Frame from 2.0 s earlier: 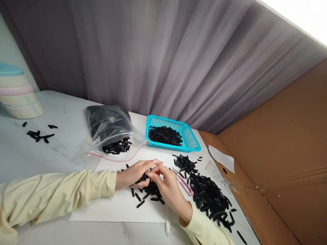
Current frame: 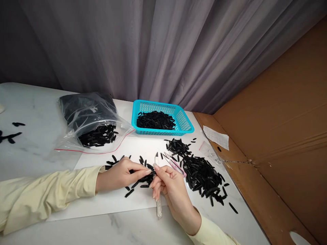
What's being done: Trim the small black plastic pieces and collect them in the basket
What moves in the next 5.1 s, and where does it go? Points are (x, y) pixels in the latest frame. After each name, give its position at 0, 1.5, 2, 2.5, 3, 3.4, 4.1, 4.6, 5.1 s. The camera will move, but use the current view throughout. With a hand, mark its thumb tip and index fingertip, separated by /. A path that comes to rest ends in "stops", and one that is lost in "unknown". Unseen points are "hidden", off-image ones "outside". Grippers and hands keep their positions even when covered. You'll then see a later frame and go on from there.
handful of black plastic pieces: (132, 171) (133, 178) (128, 170) (127, 167) (130, 171) (130, 172) (130, 173) stops
small black plastic piece: hidden hidden hidden (130, 161) (141, 167) (151, 170) stops
left hand: (148, 171)/(135, 185) (147, 163)/(135, 187) (142, 148)/(143, 173) (139, 142)/(147, 159) (146, 156)/(152, 160) (146, 176)/(155, 167) (144, 172)/(154, 167) (142, 171)/(154, 164) (144, 173)/(156, 168)
right hand: (154, 164)/(157, 177) (154, 170)/(153, 172) (169, 130)/(171, 128) (133, 161)/(129, 163) (142, 169)/(143, 170) (152, 173)/(155, 169) (155, 171)/(159, 167) (154, 173)/(158, 166) (156, 174)/(159, 167)

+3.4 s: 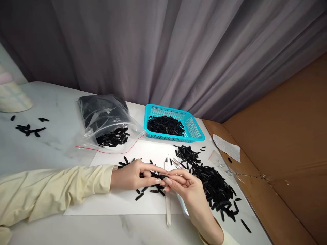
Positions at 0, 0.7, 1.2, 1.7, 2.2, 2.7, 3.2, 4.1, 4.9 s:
small black plastic piece: (163, 176) (164, 177) (163, 176) (164, 178) (168, 180) (199, 165) hidden hidden hidden
small black plastic piece: hidden hidden hidden hidden hidden hidden (142, 170) (163, 176) (163, 177)
left hand: (158, 181)/(166, 173) (156, 177)/(165, 173) (155, 176)/(166, 170) (156, 179)/(167, 174) (157, 174)/(166, 173) (153, 150)/(162, 167) (153, 149)/(158, 170) (161, 176)/(164, 175) (158, 178)/(164, 174)
right hand: (166, 179)/(168, 175) (169, 177)/(172, 173) (168, 180)/(171, 172) (170, 180)/(172, 174) (176, 181)/(181, 174) (202, 169)/(200, 166) (144, 171)/(144, 174) (170, 174)/(168, 180) (170, 178)/(168, 177)

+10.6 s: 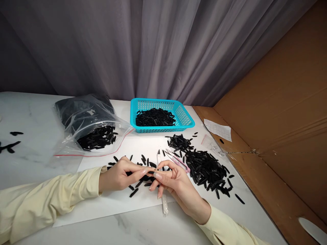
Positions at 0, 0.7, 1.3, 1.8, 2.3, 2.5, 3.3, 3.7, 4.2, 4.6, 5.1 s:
handful of black plastic pieces: (129, 174) (130, 175) (131, 171) (131, 172) (131, 171) (131, 171) (131, 173) (131, 174) (128, 169) (124, 159) (125, 163)
small black plastic piece: (151, 173) (153, 173) (153, 170) (153, 169) (154, 169) (154, 169) (153, 171) (153, 171) (159, 153) hidden hidden
left hand: (144, 171)/(155, 173) (146, 173)/(156, 171) (148, 170)/(151, 176) (149, 171)/(157, 166) (146, 168)/(155, 169) (147, 168)/(155, 170) (146, 171)/(155, 166) (146, 172)/(157, 166) (142, 151)/(154, 159) (136, 137)/(140, 154) (142, 140)/(138, 158)
right hand: (156, 172)/(158, 172) (154, 178)/(158, 169) (156, 171)/(156, 172) (156, 168)/(156, 169) (158, 164)/(149, 172) (158, 165)/(150, 172) (157, 172)/(152, 170) (155, 174)/(153, 170) (161, 154)/(161, 152) (140, 133)/(133, 134) (133, 149)/(135, 155)

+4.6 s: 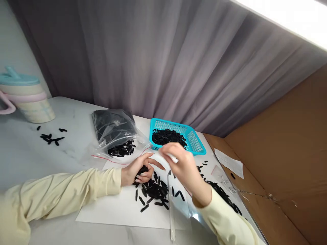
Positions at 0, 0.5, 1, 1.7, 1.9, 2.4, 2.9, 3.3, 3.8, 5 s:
handful of black plastic pieces: (142, 171) (143, 175) (150, 179) (146, 180) (146, 180) (145, 180) (145, 180) (145, 180) hidden hidden
small black plastic piece: hidden (152, 167) (164, 184) (166, 185) (166, 186) (166, 185) (166, 185) (166, 185) (174, 179) hidden
left hand: (155, 153)/(157, 170) (161, 158)/(154, 173) (164, 186)/(167, 186) (160, 185)/(164, 184) (160, 184)/(164, 184) (160, 186)/(164, 184) (160, 185)/(164, 183) (160, 185)/(164, 183) (163, 177)/(166, 180) (165, 177)/(167, 182)
right hand: (162, 152)/(157, 151) (154, 164)/(155, 170) (168, 182)/(169, 185) (171, 180)/(163, 193) (170, 180)/(162, 194) (170, 182)/(162, 192) (171, 184)/(162, 190) (170, 184)/(163, 191) (180, 180)/(174, 184) (167, 181)/(163, 181)

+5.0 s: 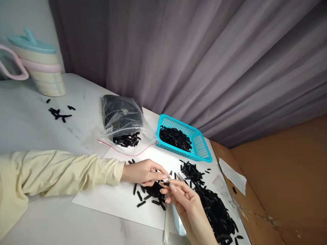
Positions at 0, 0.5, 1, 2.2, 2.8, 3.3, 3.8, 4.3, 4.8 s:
handful of black plastic pieces: hidden (149, 179) (149, 182) hidden hidden (148, 187) stops
small black plastic piece: (167, 183) (169, 189) (169, 188) (169, 194) (169, 190) stops
left hand: (170, 179)/(169, 183) (164, 189)/(169, 188) (162, 187)/(170, 186) (160, 191)/(173, 192) (160, 187)/(175, 187) (161, 188)/(173, 188) (160, 188)/(172, 188) (159, 187)/(173, 188) (159, 187)/(175, 186)
right hand: (171, 184)/(166, 181) (175, 190)/(171, 187) (172, 188)/(171, 187) (168, 196)/(175, 184) (175, 194)/(177, 179) (177, 192)/(176, 180) (176, 194)/(178, 180) (176, 193)/(177, 178) (175, 194)/(177, 177)

